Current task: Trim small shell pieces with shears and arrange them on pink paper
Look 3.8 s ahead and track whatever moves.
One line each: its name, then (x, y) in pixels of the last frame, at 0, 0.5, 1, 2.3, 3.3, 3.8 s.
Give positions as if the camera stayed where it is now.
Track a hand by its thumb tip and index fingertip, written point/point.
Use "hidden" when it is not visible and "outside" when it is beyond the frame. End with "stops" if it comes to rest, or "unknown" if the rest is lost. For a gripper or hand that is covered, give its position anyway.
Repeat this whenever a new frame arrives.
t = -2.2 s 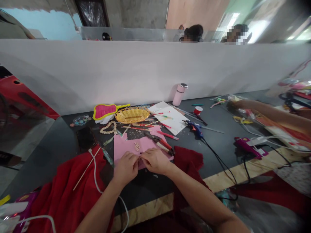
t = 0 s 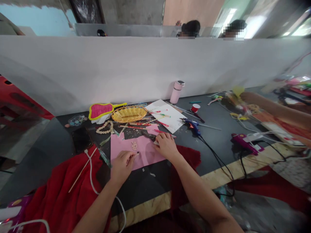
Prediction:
metal shears with red and black handles: (158, 140) (159, 138) (158, 131) (138, 149) stops
small pale shell piece: (134, 155) (132, 152) (127, 148) stops
left hand: (135, 156)/(136, 156) (133, 154)/(134, 153) (126, 149)/(128, 150) (125, 148)/(127, 151) (128, 152)/(130, 154) (128, 151)/(130, 155)
right hand: (154, 145)/(157, 141) (158, 137)/(158, 138) (156, 140)/(156, 139) (147, 155)/(144, 152) (149, 154)/(142, 142) (148, 156)/(142, 146)

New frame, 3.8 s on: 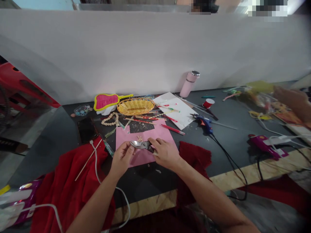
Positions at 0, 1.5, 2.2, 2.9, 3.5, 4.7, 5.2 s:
left hand: (134, 146)/(135, 150) (133, 146)/(135, 148) (133, 145)/(135, 145) (131, 144)/(133, 144) (130, 143)/(132, 144) (130, 144)/(132, 149) (129, 143)/(131, 149)
right hand: (155, 151)/(149, 141) (152, 150)/(147, 140) (153, 151)/(151, 148) (149, 150)/(152, 150) (150, 155)/(150, 153) (150, 151)/(146, 138) (153, 151)/(147, 141)

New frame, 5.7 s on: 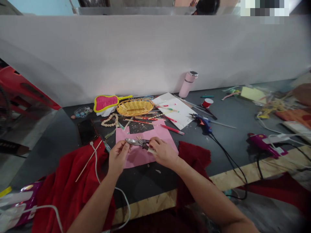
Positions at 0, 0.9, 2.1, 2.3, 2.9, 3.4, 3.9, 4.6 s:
right hand: (151, 149)/(149, 146) (154, 152)/(147, 146) (155, 153)/(147, 147) (154, 153)/(147, 147) (154, 154)/(148, 151) (154, 152)/(147, 147) (155, 154)/(147, 147) (151, 152)/(146, 142)

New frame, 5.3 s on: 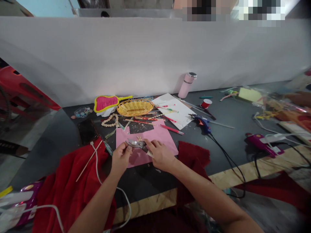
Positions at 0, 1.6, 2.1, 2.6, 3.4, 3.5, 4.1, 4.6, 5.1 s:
metal shears with red and black handles: (142, 146) hidden hidden hidden hidden hidden (171, 132) stops
left hand: (131, 146)/(133, 149) (169, 135)/(170, 134) (167, 134)/(168, 135) (160, 135)/(162, 125) (120, 140)/(123, 132) (118, 140)/(121, 132) (119, 141)/(123, 133) stops
right hand: (151, 153)/(145, 140) (153, 138)/(153, 134) unknown

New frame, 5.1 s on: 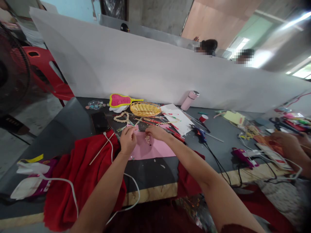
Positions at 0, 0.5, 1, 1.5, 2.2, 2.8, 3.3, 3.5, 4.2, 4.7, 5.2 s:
long thin wooden skewer: (102, 149) (102, 149) (102, 149) (102, 149) (102, 149) (102, 149) (104, 146) (105, 145) (108, 140) (106, 149) (96, 154)
left hand: (132, 134)/(137, 129) (140, 135)/(143, 132) (155, 144)/(158, 143) (146, 144)/(155, 138) (145, 139)/(146, 137) (138, 135)/(139, 130) (130, 128)/(131, 122) (124, 122)/(124, 117) (105, 145)/(104, 147) (108, 151)/(109, 153) (95, 158)/(100, 156)
right hand: (149, 133)/(146, 135) (157, 137)/(154, 139) (158, 143)/(156, 144) (157, 142)/(155, 142) (157, 139)/(154, 138) (173, 133)/(169, 130) (168, 134)/(174, 141) (168, 135)/(174, 141) (163, 139)/(170, 144) (162, 139)/(162, 139) (160, 141)/(159, 140)

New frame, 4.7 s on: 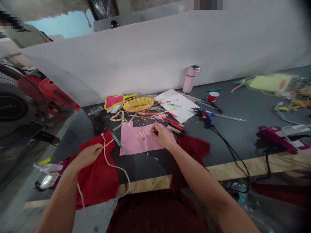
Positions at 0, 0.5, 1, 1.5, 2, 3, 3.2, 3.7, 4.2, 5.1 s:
long thin wooden skewer: (101, 149) (91, 154) (122, 145) (130, 148) (129, 148) (119, 144) (118, 145) (119, 146) (118, 147) (131, 147)
left hand: (101, 150)/(104, 151) (88, 158)/(95, 155) (128, 139)/(131, 131) (137, 144)/(142, 137) (136, 148)/(141, 143) (126, 137)/(129, 128) (125, 137)/(129, 128) (127, 137)/(129, 129) (128, 139)/(132, 131) (140, 142)/(143, 138)
right hand: (152, 132)/(152, 132) (150, 135)/(150, 134) (151, 132)/(148, 130) (144, 136)/(142, 135) (144, 141)/(144, 142) (149, 135)/(144, 134) (145, 137)/(140, 136) (142, 135)/(139, 136) (143, 133)/(143, 134) (143, 134)/(144, 136)

